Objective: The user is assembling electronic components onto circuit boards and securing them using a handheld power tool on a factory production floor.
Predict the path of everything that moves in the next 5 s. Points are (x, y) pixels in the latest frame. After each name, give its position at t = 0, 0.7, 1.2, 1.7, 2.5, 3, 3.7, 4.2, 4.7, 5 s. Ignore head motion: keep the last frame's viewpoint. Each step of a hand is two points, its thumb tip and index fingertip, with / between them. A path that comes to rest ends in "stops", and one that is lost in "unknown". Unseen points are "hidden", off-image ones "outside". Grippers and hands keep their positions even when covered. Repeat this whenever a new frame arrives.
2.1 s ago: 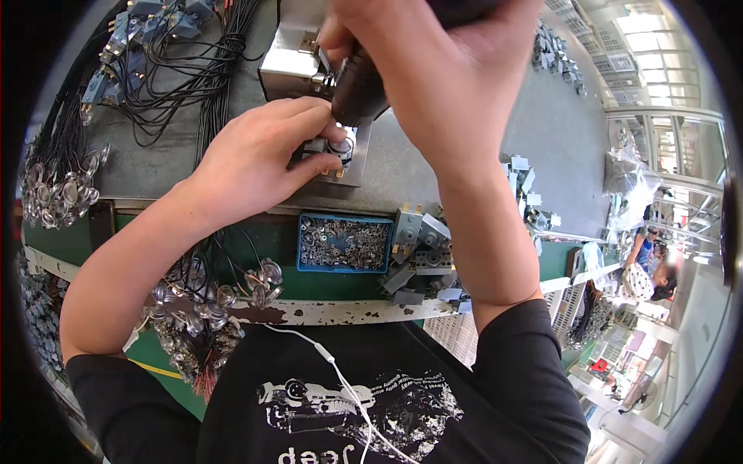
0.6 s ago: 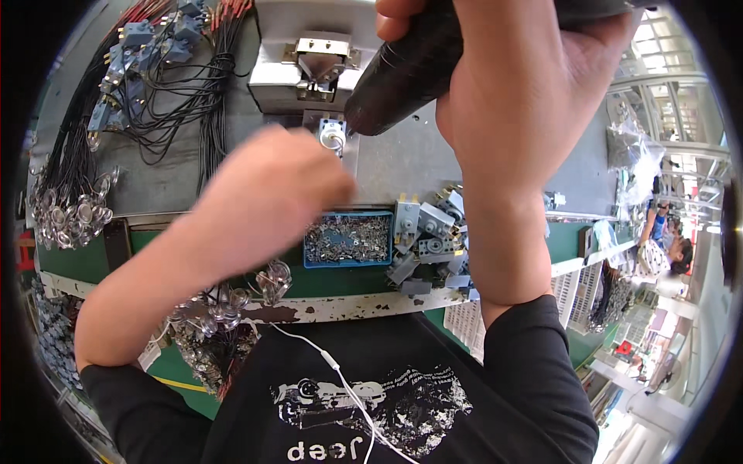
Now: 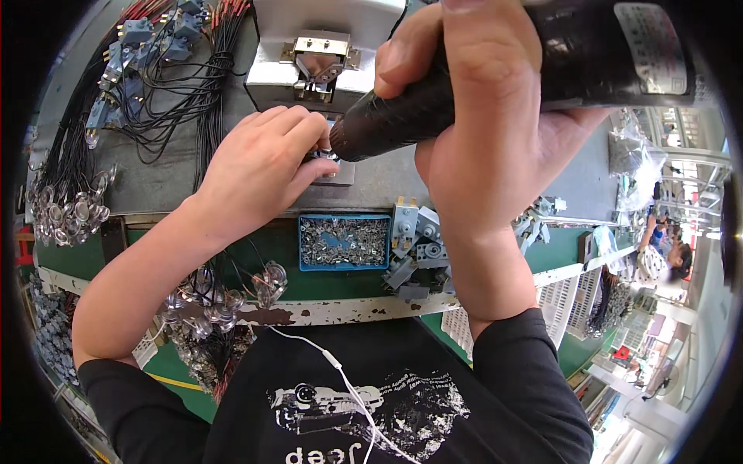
black electric screwdriver: (522, 72) (512, 70) (517, 71) (508, 68) (471, 39) (464, 1) stops
blue-gray thermostat assembly with metal capsule and black lead: (327, 153) (325, 151) (326, 152) (325, 152) (323, 160) (301, 96) hidden hidden hidden hidden
blue-gray switch housing: hidden hidden hidden hidden hidden hidden (343, 141) (327, 151) (327, 145) (331, 146)
round metal capsule with black lead: hidden hidden hidden hidden hidden hidden (265, 280) (298, 285) (327, 228) (315, 246)
left hand: (327, 167)/(317, 141) (326, 167)/(327, 130) (328, 166)/(331, 128) (327, 166)/(331, 127) (326, 170)/(334, 133) (246, 102)/(253, 62) (210, 242)/(210, 237) (241, 248)/(236, 230) (234, 224)/(238, 211) (241, 237)/(247, 221)
right hand: (380, 12)/outside (359, 33)/(391, 2) (357, 44)/(383, 13) (347, 57)/(365, 26) (328, 51)/(323, 21) (416, 184)/(470, 116) (360, 165)/(343, 78) (342, 157)/(315, 126) (339, 173)/(335, 148) (340, 176)/(328, 146)

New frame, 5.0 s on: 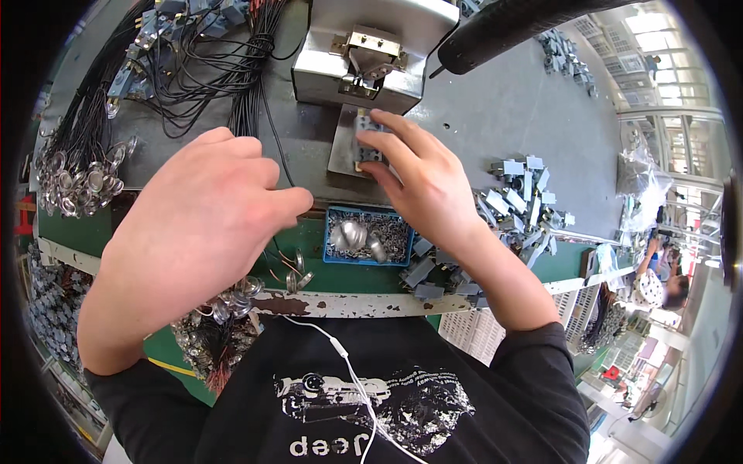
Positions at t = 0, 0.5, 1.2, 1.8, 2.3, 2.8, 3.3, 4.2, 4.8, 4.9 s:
black electric screwdriver: (534, 14) (534, 14) (534, 14) (534, 14) (534, 14) (534, 14) (534, 14) outside outside outside
round metal capsule with black lead: (349, 237) (331, 245) (408, 166) (391, 163) (402, 184) (362, 212) (360, 136) (362, 140) stops
left hand: (273, 221)/(282, 205) (265, 227)/(267, 221) (300, 166)/(311, 157) (335, 182)/(330, 164) (328, 179)/(356, 175) (333, 232)/(346, 221) (347, 154)/(357, 132) (355, 157)/(350, 133) stops
right hand: (372, 171)/(365, 140) (366, 255)/(347, 221) (389, 184)/(368, 149) (403, 154)/(380, 137) (395, 204)/(377, 155) (370, 240)/(361, 206) (420, 154)/(416, 113) outside outside outside

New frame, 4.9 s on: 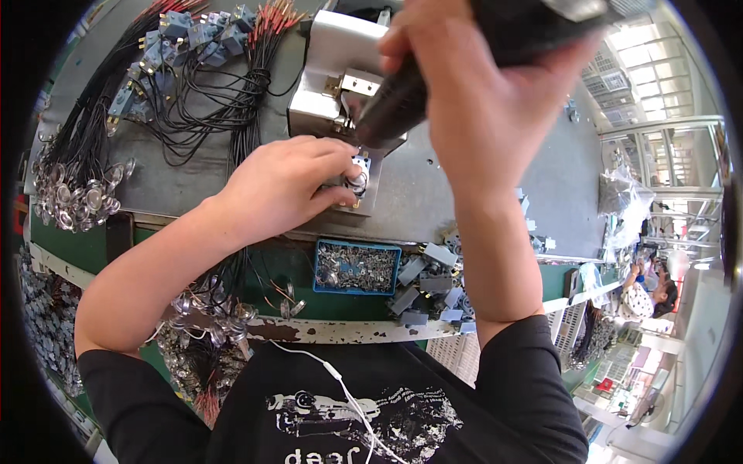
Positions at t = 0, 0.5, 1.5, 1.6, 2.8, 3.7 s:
black electric screwdriver: (488, 41) (489, 62) (401, 97) (396, 99) (410, 29) (540, 146)
left hand: (348, 196)/(347, 172) (346, 196)/(344, 171) (343, 195)/(344, 170) (343, 195)/(344, 169) (364, 284)/(366, 277) (347, 197)/(340, 184)
right hand: outside (424, 16)/(549, 5) (368, 46)/(479, 2) (386, 48)/(491, 11) outside (495, 64)/(525, 61)

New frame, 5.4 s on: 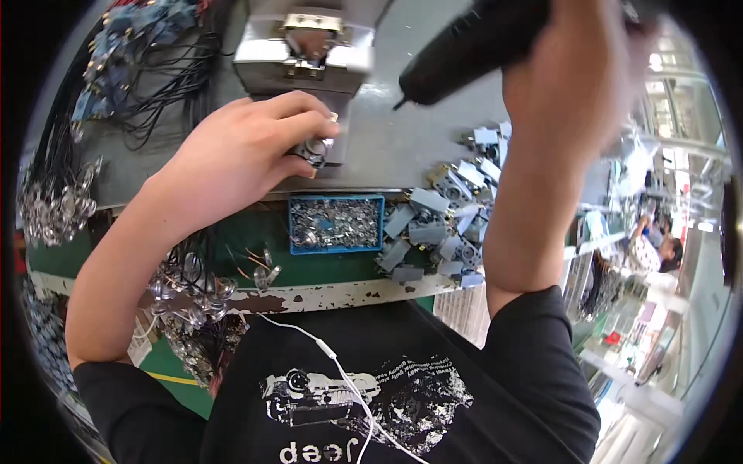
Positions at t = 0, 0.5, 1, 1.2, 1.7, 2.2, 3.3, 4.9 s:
black electric screwdriver: (522, 26) outside stops
blue-gray switch housing: hidden (470, 136) (306, 119) (319, 126) (312, 122) (312, 122) (312, 122) (314, 129)
round metal capsule with black lead: hidden hidden (306, 248) (315, 235) (342, 204) (375, 168) (365, 130) (308, 193)
right hand: outside (481, 145)/(472, 117) (340, 135)/(306, 119) (346, 156)/(321, 136) (335, 240)/(315, 190) (352, 188)/(323, 153) (370, 142)/(372, 94) (322, 155)/(313, 117)

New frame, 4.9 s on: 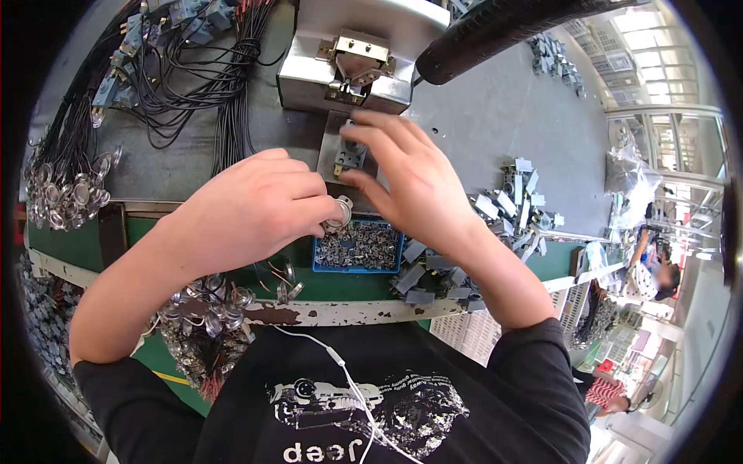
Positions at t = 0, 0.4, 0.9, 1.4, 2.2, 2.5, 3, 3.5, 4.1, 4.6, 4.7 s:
black electric screwdriver: (511, 21) (511, 21) (473, 41) (466, 2) outside (486, 12) (464, 18) (431, 17) (376, 70) (374, 87) (378, 89)
round metal capsule with black lead: (338, 212) (356, 149) (351, 146) (351, 148) (357, 146) (349, 149) (354, 149) (351, 148) stops
left hand: (310, 241)/(326, 222) (329, 175)/(342, 148) (329, 156)/(341, 144) (334, 159)/(337, 144) (340, 162)/(343, 147) (339, 168)/(344, 148) (336, 166)/(341, 145) (339, 164)/(338, 147) (337, 163)/(343, 142) (334, 160)/(339, 134) (333, 160)/(338, 134)
right hand: (354, 176)/(350, 138) (419, 148)/(422, 105) outside outside unknown

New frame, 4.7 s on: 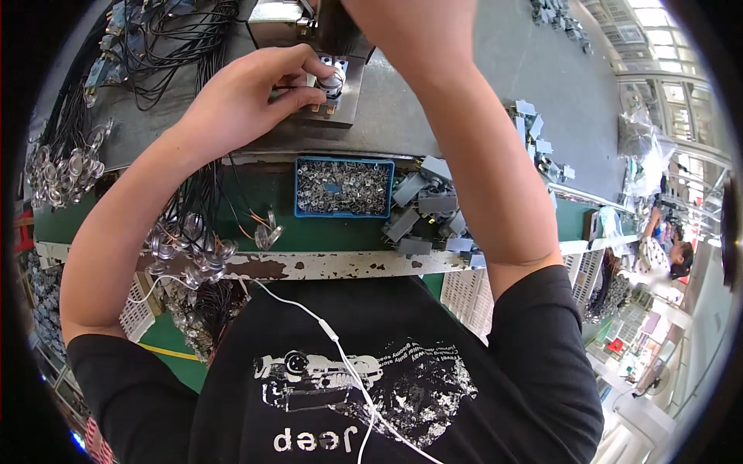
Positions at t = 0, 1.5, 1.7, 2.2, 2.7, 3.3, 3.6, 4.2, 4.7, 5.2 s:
black electric screwdriver: (348, 17) outside outside (526, 4) (517, 2) outside outside outside outside outside
round metal capsule with black lead: (330, 82) (336, 74) (331, 80) (330, 86) (328, 89) (326, 91) (326, 92) (317, 93) hidden hidden
blue-gray switch housing: hidden hidden hidden hidden hidden hidden hidden hidden (514, 109) (349, 74)
left hand: (314, 100)/(319, 73) (296, 104)/(307, 95) (308, 98)/(318, 92) (322, 103)/(315, 92) (325, 103)/(319, 75) (325, 107)/(328, 71) (327, 109)/(329, 70) (305, 120)/(327, 85) unknown

